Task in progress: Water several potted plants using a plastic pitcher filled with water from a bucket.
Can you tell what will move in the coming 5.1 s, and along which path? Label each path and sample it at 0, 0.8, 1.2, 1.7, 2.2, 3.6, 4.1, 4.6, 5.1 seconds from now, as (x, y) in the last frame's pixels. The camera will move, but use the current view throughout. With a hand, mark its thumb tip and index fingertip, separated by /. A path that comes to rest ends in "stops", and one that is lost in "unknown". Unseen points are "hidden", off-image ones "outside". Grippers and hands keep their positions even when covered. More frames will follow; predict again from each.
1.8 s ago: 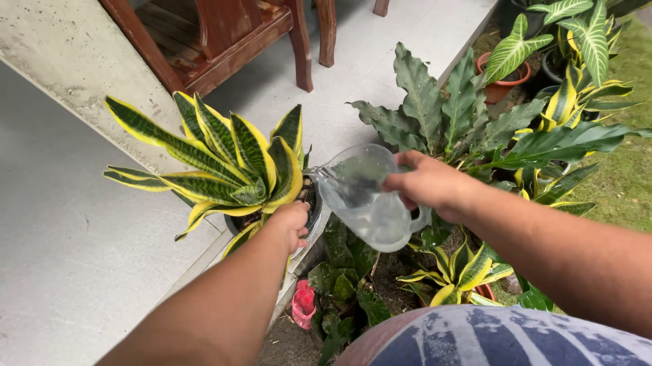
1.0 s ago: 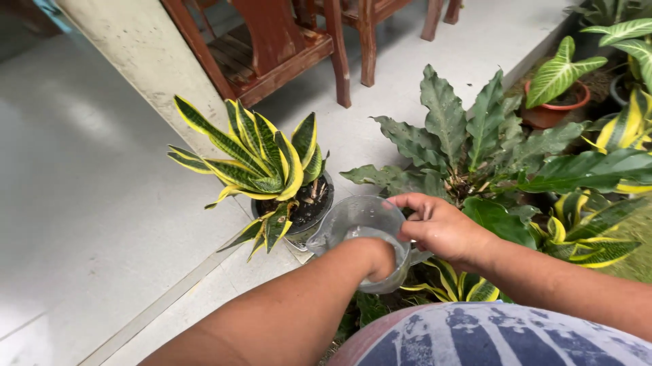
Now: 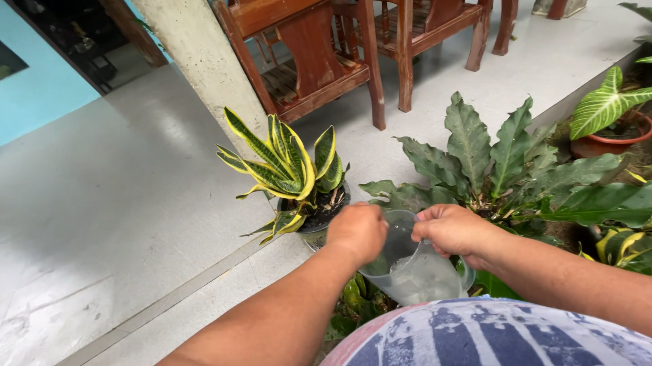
clear plastic pitcher: (410, 262) (306, 196) (303, 187) (298, 186) (296, 180) (341, 185) (354, 185) (319, 144) (356, 194)
left hand: (385, 230)/(378, 226) (302, 204)/(307, 210) (308, 183)/(302, 189) (313, 195)/(312, 186) (308, 178)/(312, 183) (301, 184)/(310, 177) (312, 177)/(319, 176) (322, 149)/(323, 153) (345, 139)/(346, 146)
right hand: (414, 237)/(412, 228) (301, 182)/(329, 170) (299, 175)/(324, 167) (287, 167)/(320, 162) (274, 160)/(310, 155) (321, 163)/(345, 163) (349, 162)/(378, 158) (301, 133)/(324, 112) (372, 170)/(381, 163)

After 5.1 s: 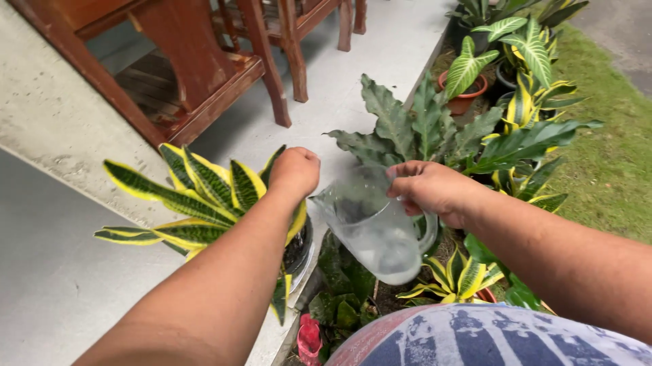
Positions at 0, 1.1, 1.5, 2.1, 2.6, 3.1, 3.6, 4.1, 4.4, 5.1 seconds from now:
clear plastic pitcher: (373, 224) (614, 269) outside outside outside outside outside outside outside (637, 139)
left hand: (315, 157)/(316, 165) (528, 211)/(532, 217) (567, 223)/(568, 231) (594, 198)/(591, 203) (637, 184)/(631, 189) (643, 161)/(639, 168) (595, 217)/(590, 222) (576, 242)/(574, 243) (586, 241)/(584, 240) (596, 195)/(583, 198)
right hand: (390, 189)/(384, 176) outside outside outside outside outside outside outside outside (579, 127)/(588, 116)

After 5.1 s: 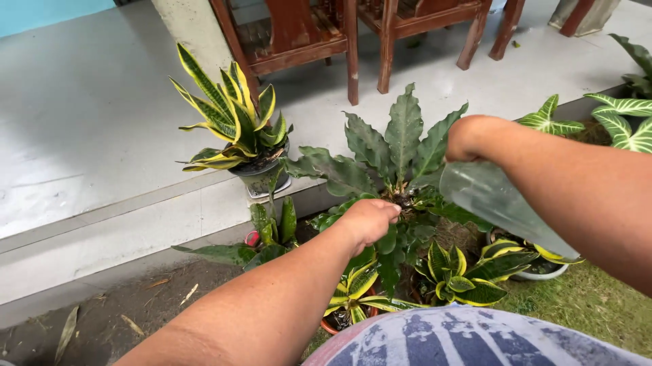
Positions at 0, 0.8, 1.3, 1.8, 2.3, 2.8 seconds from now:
clear plastic pitcher: (501, 205) (330, 261) outside outside outside outside
left hand: (399, 208)/(402, 212) (293, 218)/(295, 202) outside outside outside outside
right hand: (447, 160)/(469, 159) (367, 239)/(366, 247) outside outside outside outside

